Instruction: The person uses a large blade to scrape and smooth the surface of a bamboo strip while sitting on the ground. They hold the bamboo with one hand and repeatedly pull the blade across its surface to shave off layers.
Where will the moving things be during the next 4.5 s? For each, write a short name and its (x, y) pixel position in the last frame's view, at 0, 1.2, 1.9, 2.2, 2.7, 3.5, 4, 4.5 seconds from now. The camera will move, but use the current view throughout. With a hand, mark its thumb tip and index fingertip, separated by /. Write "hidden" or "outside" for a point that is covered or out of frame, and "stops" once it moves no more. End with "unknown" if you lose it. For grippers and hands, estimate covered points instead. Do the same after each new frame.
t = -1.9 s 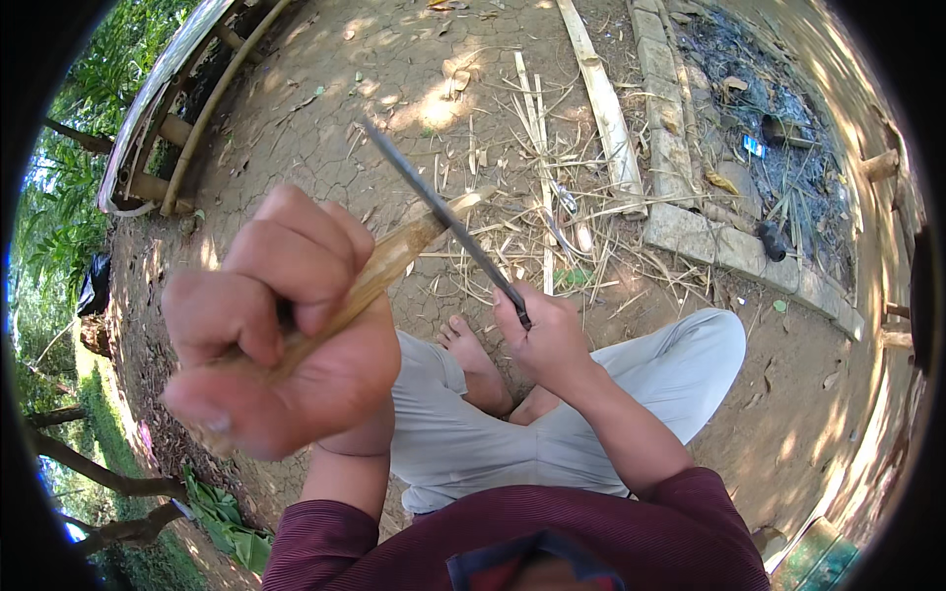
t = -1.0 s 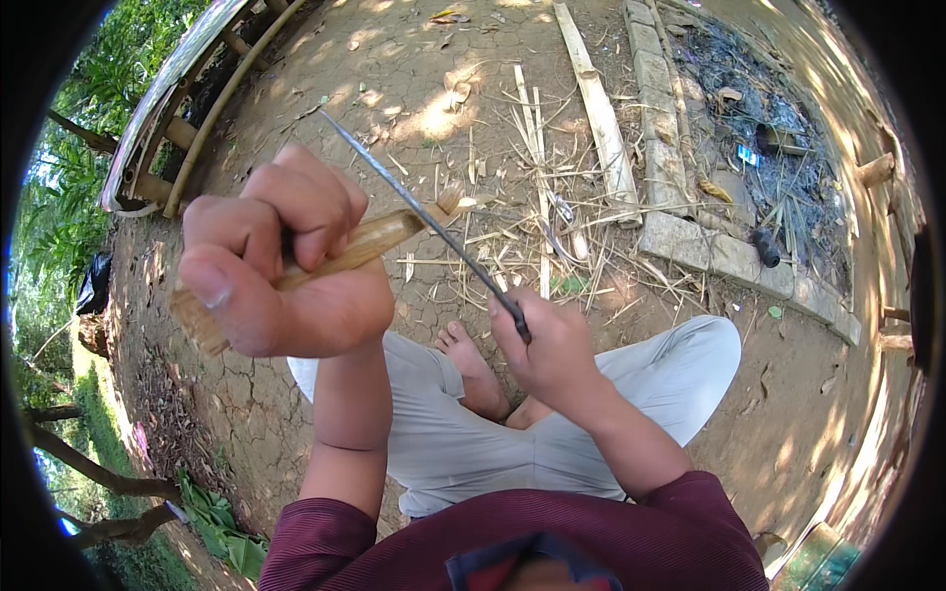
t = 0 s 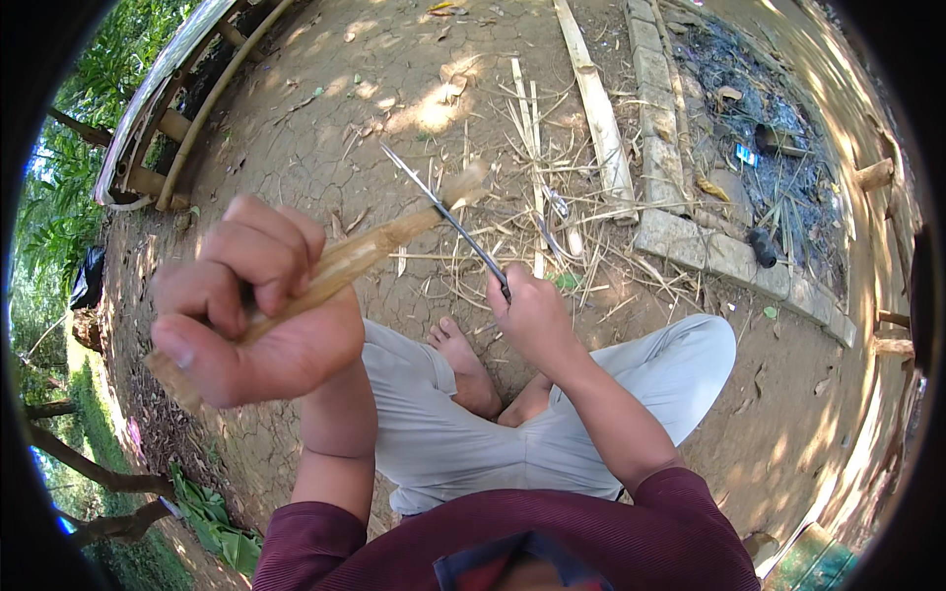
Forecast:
machete with red-tipped handle: (461, 232) (440, 265) (461, 239) (433, 257) (416, 296) (468, 264) (474, 261) (478, 257)
long flat bamboo strip: (370, 248) (388, 258) (380, 253) (381, 250) (362, 285) (371, 269) (365, 264) (354, 266)
left hand: (152, 347)/(242, 328) (198, 449)/(263, 402) (185, 440)/(254, 404) (159, 441)/(220, 423) (104, 438)/(158, 441) (117, 428)/(172, 441) (119, 421)/(170, 436) (120, 417)/(164, 430)
right hand: (494, 283)/(508, 289) (475, 307)/(491, 310) (488, 279)/(503, 282) (468, 300)/(479, 296) (457, 340)/(469, 322) (494, 308)/(506, 305) (497, 305)/(508, 305) (503, 298)/(517, 303)

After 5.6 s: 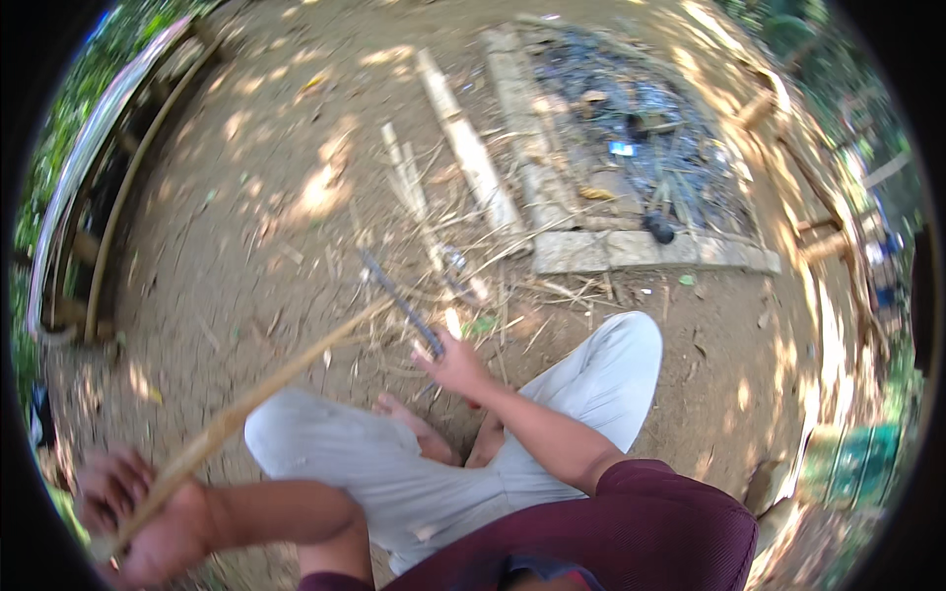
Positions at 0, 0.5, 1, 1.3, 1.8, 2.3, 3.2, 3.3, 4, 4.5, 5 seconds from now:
machete with red-tipped handle: (409, 312) (438, 294) (439, 192) (386, 240) (435, 131) (502, 119) (400, 181) (391, 206) (387, 208) (400, 206) (382, 256)
long flat bamboo strip: (273, 383) (433, 427) (492, 248) (456, 274) (408, 117) (462, 147) (357, 122) (343, 114) (370, 104) (398, 149) (386, 186)
right hand: (414, 355)/(429, 335) (434, 352)/(439, 334) (484, 239)/(496, 230) (444, 259)/(447, 249) (405, 155)/(414, 179) (489, 121)/(489, 146) (423, 207)/(453, 197) (406, 233)/(445, 216) (398, 242)/(422, 231) (398, 225)/(445, 213) (403, 265)/(437, 228)

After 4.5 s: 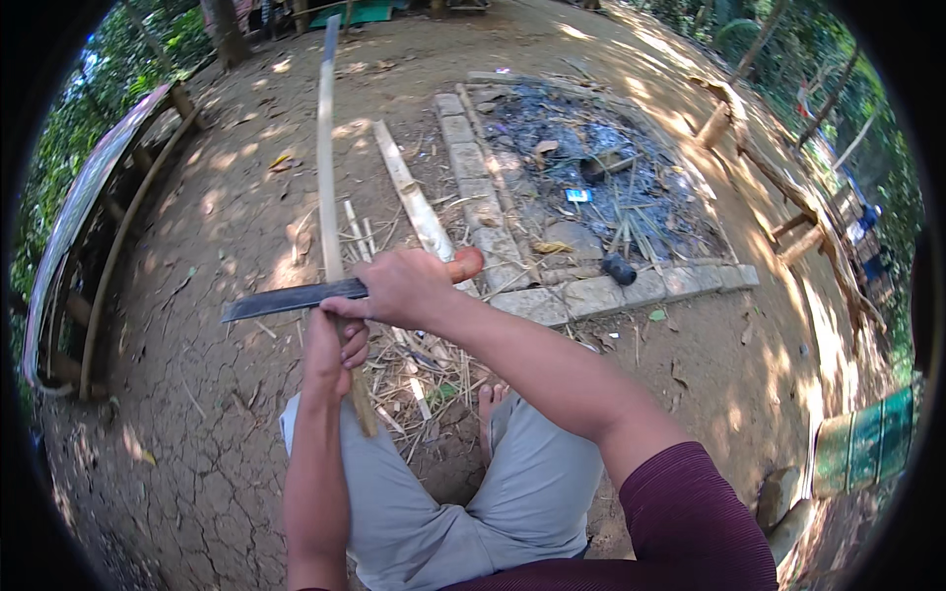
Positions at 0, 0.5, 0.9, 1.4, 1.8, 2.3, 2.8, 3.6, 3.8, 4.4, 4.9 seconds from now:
machete with red-tipped handle: (333, 293) (322, 338) (334, 314) (349, 295) (378, 188) (353, 318) (275, 335) (268, 434) (280, 404) (308, 380) (326, 394)
long flat bamboo strip: (330, 236) (317, 276) (319, 279) (331, 279) (349, 333) (339, 365) (310, 378) (287, 381) (275, 418) (319, 436) (340, 424)
left hand: (321, 295)/(347, 316) (327, 332)/(343, 359) (331, 328)/(347, 348) (346, 337)/(366, 363) (360, 439)/(382, 469) (348, 510)/(369, 537) (334, 521)/(357, 543) (276, 390)/(293, 377) (262, 389)/(280, 385) (317, 407)/(328, 397) (336, 396)/(357, 408)
right hand: (329, 312)/(378, 293) (338, 346)/(370, 309) (355, 326)/(380, 282) (365, 310)/(402, 277) (399, 220)/(437, 218) (372, 331)/(400, 289) (290, 362)/(327, 354) (303, 458)/(339, 443) (310, 425)/(352, 413) (332, 405)/(364, 344) (344, 404)/(391, 358)

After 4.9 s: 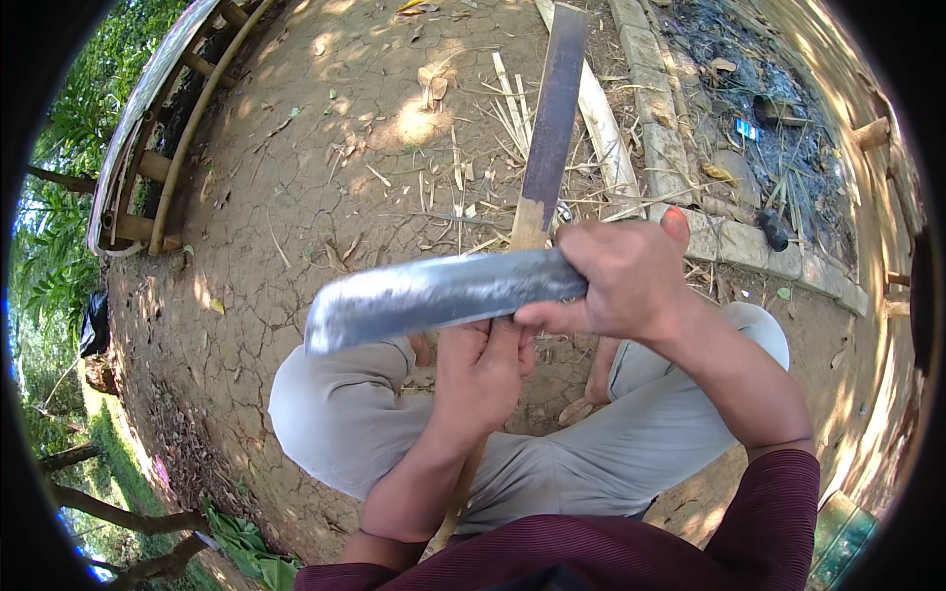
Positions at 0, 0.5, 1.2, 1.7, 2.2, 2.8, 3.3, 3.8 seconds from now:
machete with red-tipped handle: (491, 284) (521, 268) (516, 273) (506, 334) (488, 327) (472, 317) (467, 351) (495, 331)
long flat bamboo strip: (506, 332) (501, 332) (485, 367) (474, 398) (431, 426) (347, 409) (385, 416) (413, 391)
left hand: (511, 294)/(534, 315) (514, 285)/(525, 313) (499, 289)/(507, 293) (478, 345)/(481, 347) (514, 441)/(522, 462) (282, 445)/(352, 418) (297, 450)/(365, 424) (314, 468)/(372, 447)
right hand: (519, 307)/(590, 258) (541, 299)/(595, 239) (505, 303)/(539, 325) (481, 343)/(491, 363) (465, 327)/(469, 339) (450, 326)/(455, 349) (490, 370)/(495, 363) (506, 360)/(519, 362)

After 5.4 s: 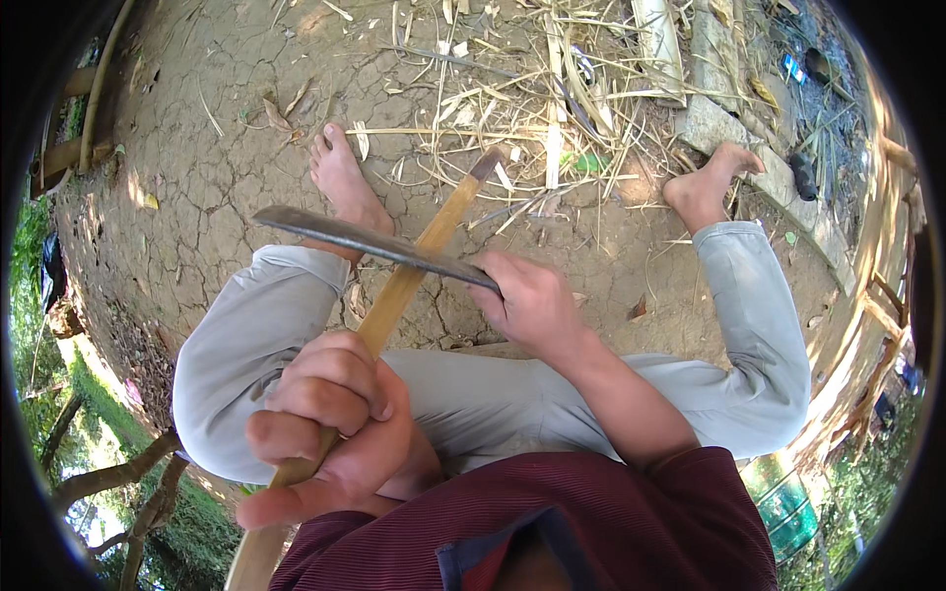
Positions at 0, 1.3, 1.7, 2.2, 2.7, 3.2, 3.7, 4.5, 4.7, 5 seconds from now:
machete with red-tipped handle: (414, 256) (512, 185) (500, 173) (519, 190) (521, 182) (527, 183) (462, 200) (465, 180) (503, 160) (517, 151)
long flat bamboo strip: (367, 343) (362, 343) (354, 337) (352, 349) (361, 354) (307, 384) (339, 373) (348, 359) (325, 336) (335, 355)
left hand: (243, 518)/(318, 445) (248, 494)/(331, 438) (233, 461)/(319, 433) (229, 434)/(311, 425) (241, 441)/(321, 428) (197, 542)/(256, 492) (226, 481)/(327, 389) (226, 475)/(331, 393) (206, 447)/(313, 389) (215, 436)/(332, 380)
right hand: (471, 279)/(489, 270) (519, 222)/(533, 230) (518, 229)/(528, 233) (527, 221)/(536, 228) (537, 217)/(542, 227) (538, 215)/(547, 224) (504, 243)/(506, 232) (507, 225)/(515, 222) (515, 220)/(523, 217) (526, 201)/(531, 202)

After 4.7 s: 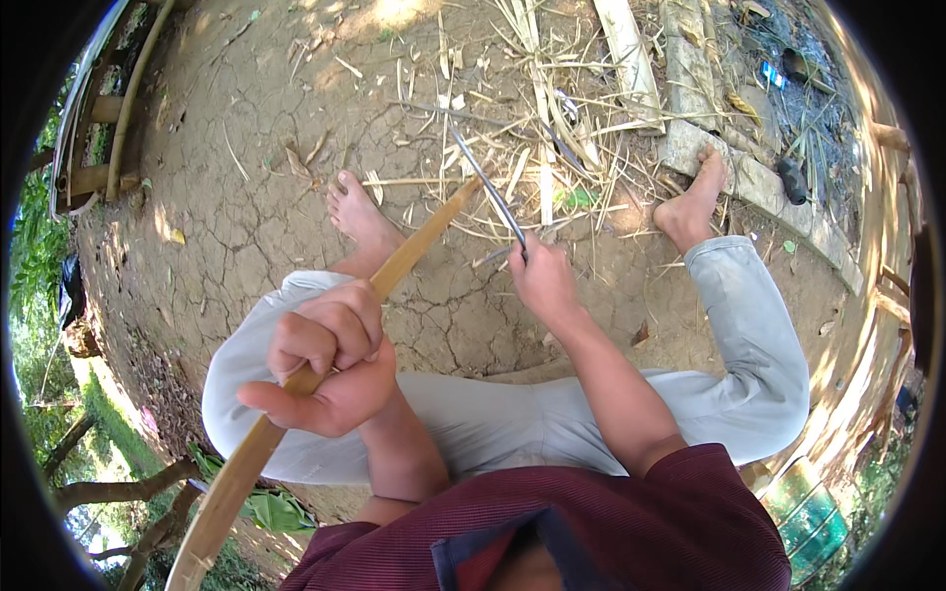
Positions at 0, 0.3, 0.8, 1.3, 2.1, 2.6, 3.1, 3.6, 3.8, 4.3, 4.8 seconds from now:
machete with red-tipped handle: (500, 201) (513, 192) (479, 196) (483, 196) (499, 202) (450, 239) (435, 247) (471, 227) (479, 217) (443, 257) (537, 205)
long flat bamboo strip: (343, 328) (350, 340) (361, 344) (370, 354) (360, 334) (356, 330) (352, 324) (343, 334) (337, 331) (365, 353) (376, 346)
left hand: (236, 407)/(331, 371) (246, 395)/(346, 363) (266, 385)/(361, 368) (286, 376)/(372, 370) (264, 368)/(344, 369) (249, 376)/(324, 364) (245, 374)/(311, 357) (250, 372)/(314, 354) (246, 372)/(309, 354) (273, 379)/(340, 369) (283, 391)/(353, 373)
right hand: (513, 254)/(520, 252) (523, 237)/(528, 239) (509, 234)/(516, 234) (519, 232)/(525, 233) (515, 242)/(527, 249) (489, 281)/(499, 280) (494, 275)/(502, 273) (497, 263)/(508, 265) (502, 261)/(515, 260) (498, 275)/(511, 271) (539, 249)/(547, 254)

